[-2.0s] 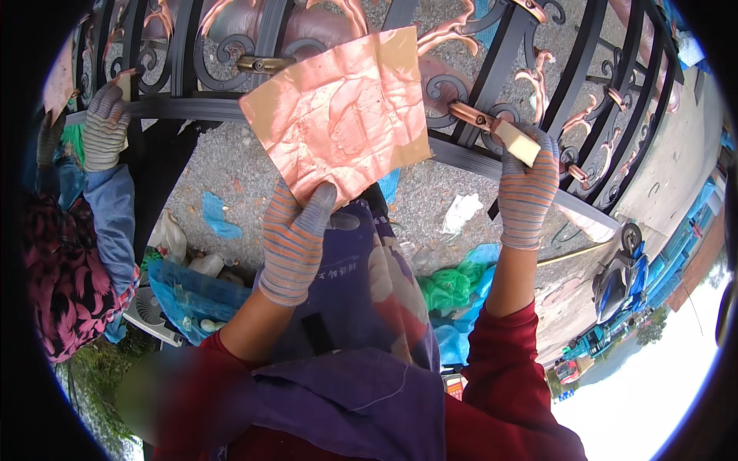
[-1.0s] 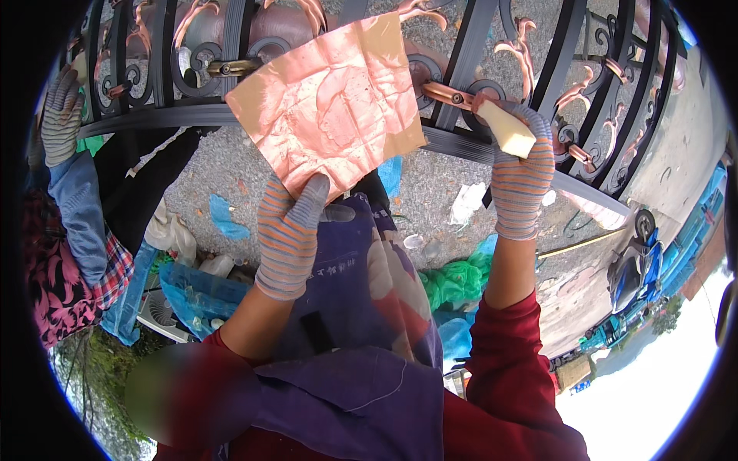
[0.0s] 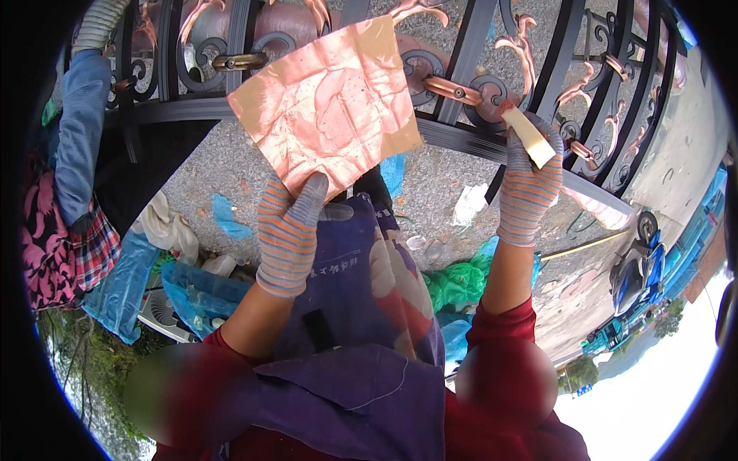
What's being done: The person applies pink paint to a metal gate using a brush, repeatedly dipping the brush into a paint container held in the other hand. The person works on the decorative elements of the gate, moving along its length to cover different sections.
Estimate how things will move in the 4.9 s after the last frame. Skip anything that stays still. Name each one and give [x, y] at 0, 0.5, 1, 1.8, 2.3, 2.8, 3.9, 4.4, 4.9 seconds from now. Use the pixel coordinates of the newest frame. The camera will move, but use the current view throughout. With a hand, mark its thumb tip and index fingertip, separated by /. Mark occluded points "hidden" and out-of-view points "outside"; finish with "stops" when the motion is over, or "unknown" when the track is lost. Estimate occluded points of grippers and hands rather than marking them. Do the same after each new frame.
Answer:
cardboard palette with pink paint: [330, 106] [329, 105] [324, 106] [329, 118] [273, 114] [239, 141] [206, 173] [214, 172] [222, 168]
yellow sponge brush: [527, 134] [526, 122] [540, 121] [466, 124] [293, 133] [301, 96] [273, 19] [276, 30] [323, 46]
left hand: [324, 188]/[317, 179] [323, 190]/[313, 182] [318, 185]/[307, 169] [326, 185]/[317, 177] [270, 186]/[266, 172] [235, 209]/[231, 195] [214, 224]/[219, 217] [218, 223]/[222, 214] [224, 223]/[231, 217]
right hand: [506, 135]/[521, 119] [508, 123]/[525, 113] [518, 123]/[533, 112] [442, 139]/[477, 114] [300, 130]/[283, 96] [299, 107]/[295, 76] [279, 42]/[276, 15] [282, 48]/[276, 23] [328, 57]/[321, 33]

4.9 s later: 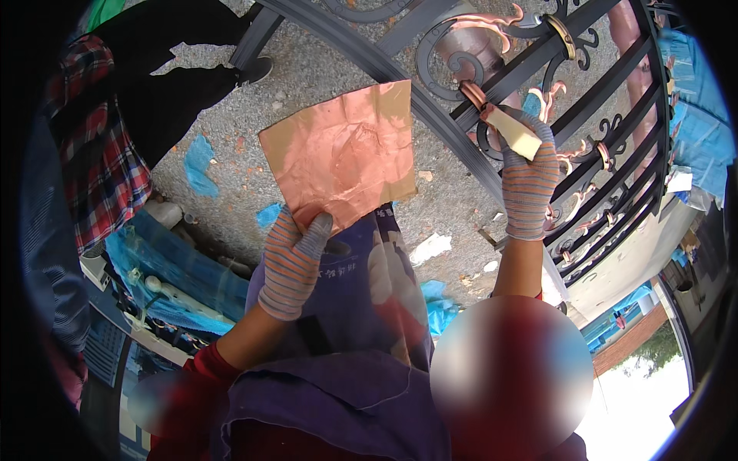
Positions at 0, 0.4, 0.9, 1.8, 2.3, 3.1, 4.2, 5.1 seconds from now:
cardboard palette with pink paint: [343, 156] [350, 154] [349, 147] [412, 162] [374, 173] [358, 175] [350, 174] [359, 177]
yellow sponge brush: [510, 131] [508, 135] [507, 142] [457, 202] [523, 156] [517, 127] [512, 154] [508, 145]
left hand: [326, 220]/[322, 211] [334, 221]/[329, 216] [335, 216]/[328, 205] [383, 225]/[377, 205] [340, 235]/[338, 224] [337, 234]/[336, 230] [330, 234]/[328, 224] [331, 236]/[328, 230]
right hand: [506, 141]/[517, 123] [503, 139]/[517, 126] [505, 153]/[515, 130] [456, 191]/[465, 170] [502, 155]/[516, 142] [508, 129]/[519, 110] [504, 155]/[517, 140] [504, 148]/[518, 133]

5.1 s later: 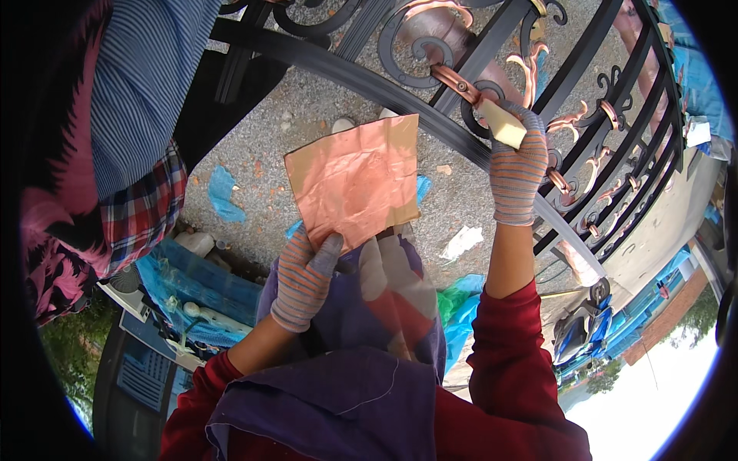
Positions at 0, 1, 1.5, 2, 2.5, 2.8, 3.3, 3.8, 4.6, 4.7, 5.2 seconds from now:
cardboard palette with pink paint: [355, 181] [352, 185] [361, 190] [352, 203] [387, 207] [399, 196] [359, 201] [355, 202] [362, 199] [353, 203] [341, 205]
yellow sponge brush: [500, 122] [534, 129] [557, 114] [545, 160] [503, 186] [447, 197] [499, 128] [487, 110] [495, 112] [508, 124] [456, 92]
left hand: [336, 241]/[333, 236] [334, 246]/[333, 240] [336, 255]/[331, 245] [325, 263]/[325, 247] [352, 256]/[354, 243] [358, 248]/[359, 240] [328, 247]/[328, 238] [328, 250]/[326, 243] [332, 254]/[330, 247] [330, 255]/[329, 248] [316, 254]/[316, 242]
right hand: [498, 127]/[508, 108] [521, 126]/[536, 114] [542, 116]/[552, 122] [530, 164]/[537, 155] [485, 195]/[498, 180] [446, 220]/[466, 187] [493, 131]/[509, 121] [487, 119]/[500, 104] [493, 121]/[507, 106] [495, 123]/[509, 111] [461, 109]/[478, 90]

